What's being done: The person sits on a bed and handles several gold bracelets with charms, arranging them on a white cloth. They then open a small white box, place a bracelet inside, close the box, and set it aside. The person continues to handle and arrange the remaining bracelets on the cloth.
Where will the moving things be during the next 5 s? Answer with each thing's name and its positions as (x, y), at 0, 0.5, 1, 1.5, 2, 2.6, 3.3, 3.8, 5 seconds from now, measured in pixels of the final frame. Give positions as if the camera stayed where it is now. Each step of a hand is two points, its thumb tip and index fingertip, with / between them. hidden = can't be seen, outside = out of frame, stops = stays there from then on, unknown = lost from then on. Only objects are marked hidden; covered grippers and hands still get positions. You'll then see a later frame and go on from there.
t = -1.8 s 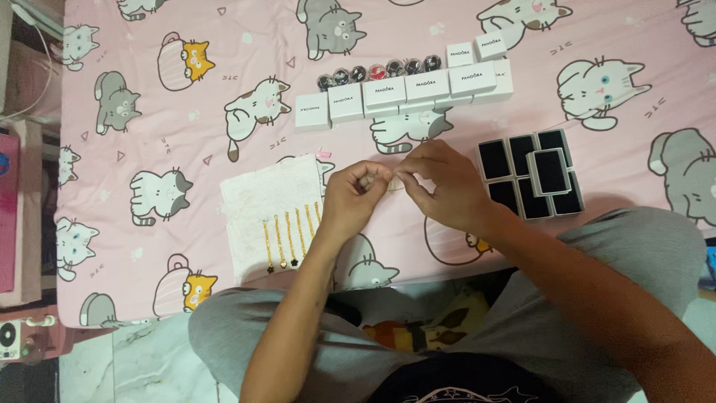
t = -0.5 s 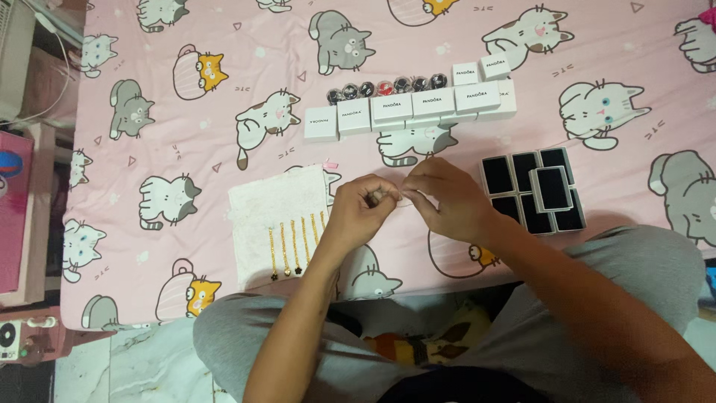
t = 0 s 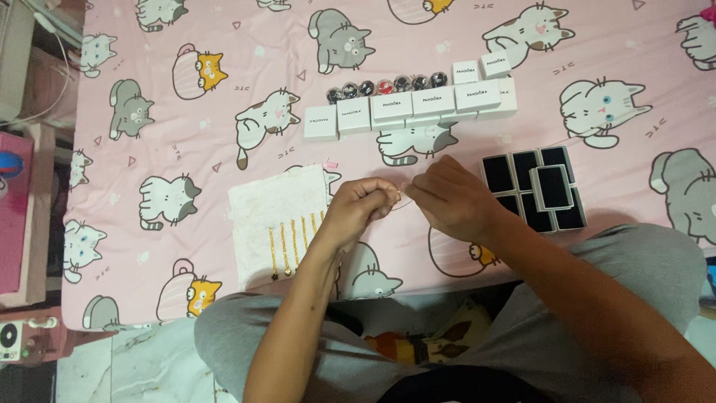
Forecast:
thin gold chain with black flower charm: (401, 199) (402, 201) (407, 200) (402, 201) (397, 200) (402, 205) (381, 183) (388, 176) (401, 185)
left hand: (387, 196)/(397, 198) (390, 195)/(397, 195) (391, 194)/(395, 195) (386, 195)/(394, 195) (390, 194)/(394, 195) (383, 197)/(384, 198) (354, 164)/(355, 161) (382, 169)/(384, 161) (382, 172)/(381, 147)
right hand: (416, 197)/(405, 188) (406, 191)/(403, 186) (406, 189)/(401, 191) (410, 185)/(412, 185) (411, 194)/(409, 195) (415, 185)/(414, 190) (399, 197)/(394, 196) (394, 182)/(385, 166) (412, 172)/(400, 171)

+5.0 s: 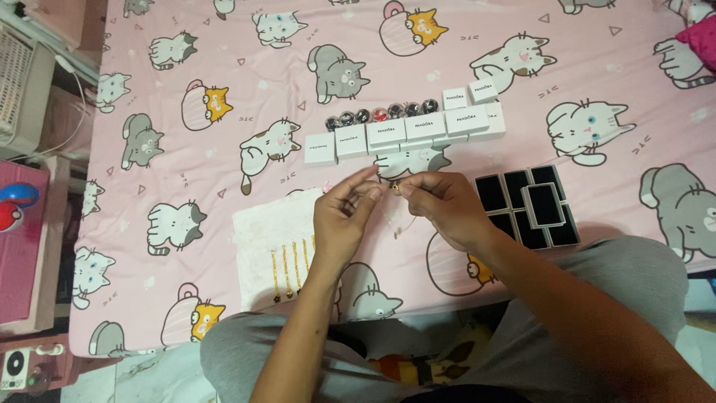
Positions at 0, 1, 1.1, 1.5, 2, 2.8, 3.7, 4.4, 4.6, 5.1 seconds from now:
thin gold chain with black flower charm: (396, 204) (396, 209) (396, 206) (396, 209) (397, 216) (415, 207) (403, 211) (404, 209) (404, 216) (402, 217)
left hand: (378, 192)/(376, 169) (387, 201)/(390, 193) (386, 200)/(389, 192) (389, 206)/(386, 182) (382, 199)/(380, 186) (426, 231)/(430, 223) (398, 203)/(402, 202) (402, 203)/(407, 194) (399, 206)/(404, 201) (398, 208)/(402, 206)
right hand: (406, 191)/(395, 191) (400, 200)/(399, 198) (399, 197)/(397, 197) (401, 206)/(398, 205) (399, 201)/(392, 190) (410, 190)/(400, 189) (408, 203)/(402, 193) (412, 201)/(403, 188) (412, 202)/(402, 190) (407, 211)/(403, 207)

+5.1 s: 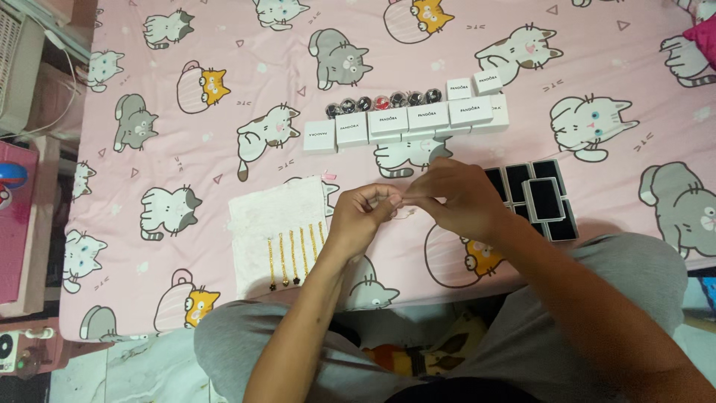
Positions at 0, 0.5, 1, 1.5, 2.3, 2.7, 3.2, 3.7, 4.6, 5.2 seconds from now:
thin gold chain with black flower charm: (403, 208) (403, 217) (405, 210) (406, 201) (391, 196) (394, 195) (411, 208) (407, 209) (392, 207) (389, 207)
left hand: (398, 199)/(402, 197) (399, 197)/(404, 199) (397, 198)/(403, 199) (398, 197)/(405, 189) (389, 181)/(387, 159) (380, 180)/(387, 171) (403, 199)/(414, 202) (398, 199)/(405, 197) (384, 190)/(392, 185) (384, 187)/(374, 175)
right hand: (408, 202)/(405, 198) (414, 207)/(405, 204) (420, 202)/(413, 200) (414, 192)/(419, 187) (392, 205)/(391, 204) (401, 197)/(400, 197) (417, 208)/(416, 208) (417, 207)/(414, 207) (397, 217)/(398, 211) (394, 222)/(394, 214)

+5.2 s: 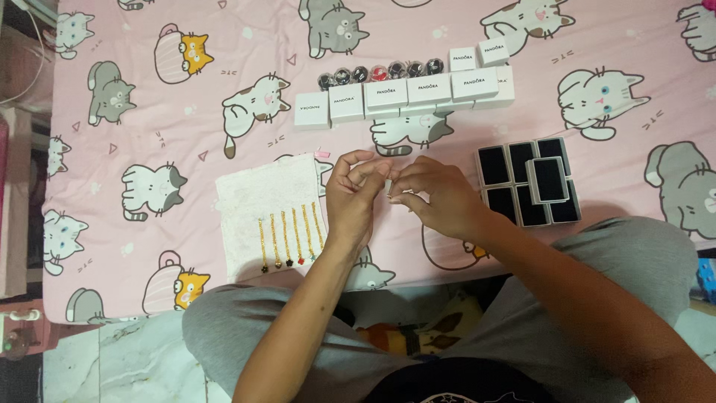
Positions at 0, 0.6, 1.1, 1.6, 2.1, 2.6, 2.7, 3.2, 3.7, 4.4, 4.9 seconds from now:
left hand: (383, 167)/(373, 154) (388, 170)/(390, 162) (382, 173)/(380, 154) (379, 173)/(360, 142) (372, 172)/(347, 132) (387, 177)/(362, 128) (389, 176)/(362, 127) (390, 179)/(362, 127) (386, 183)/(349, 117) (391, 183)/(356, 122) (393, 180)/(361, 125)
right hand: (394, 204)/(394, 196) (390, 205)/(389, 197) (385, 208)/(385, 201) (385, 209)/(383, 201) (392, 203)/(395, 197) (408, 176)/(408, 173) (409, 177)/(410, 172) (407, 176)/(409, 173) (403, 179)/(408, 176) stops

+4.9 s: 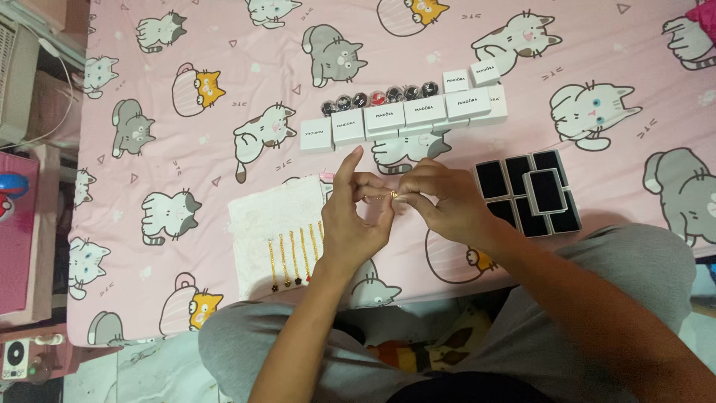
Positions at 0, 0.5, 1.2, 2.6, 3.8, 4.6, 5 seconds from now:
thin gold chain with black flower charm: (392, 195) (395, 194) (397, 188) (394, 182) (402, 185) (399, 181) (388, 180)
left hand: (391, 196)/(357, 147) (389, 195)/(382, 161) (387, 186)/(392, 182) (382, 175)/(387, 168) (395, 184)/(399, 178) (403, 172)/(402, 162) (383, 164)/(388, 160)
right hand: (399, 200)/(401, 191) (405, 191)/(407, 193) (403, 187)/(401, 185) (395, 185)/(385, 171) (407, 172)/(400, 169) (399, 167)/(397, 161) (393, 173)/(383, 170)

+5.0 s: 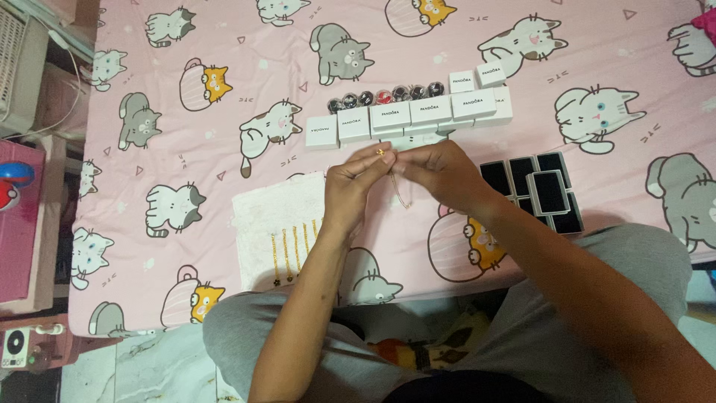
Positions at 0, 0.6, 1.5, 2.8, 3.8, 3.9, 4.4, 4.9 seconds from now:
thin gold chain with black flower charm: (392, 177) (388, 181) (372, 176) (377, 193) (375, 201) stops
left hand: (387, 160)/(393, 156) (369, 151)/(380, 153) (345, 144)/(349, 151) (353, 159)/(358, 162) (344, 163)/(350, 162) (342, 161)/(348, 160) (345, 161)/(352, 161) (326, 129)/(333, 133)
right hand: (397, 170)/(387, 166) (391, 187)/(383, 188) (395, 197)/(390, 200) (396, 210)/(389, 216) (400, 233)/(390, 222) (401, 230)/(390, 221) (403, 229)/(388, 212) (412, 227)/(394, 212)

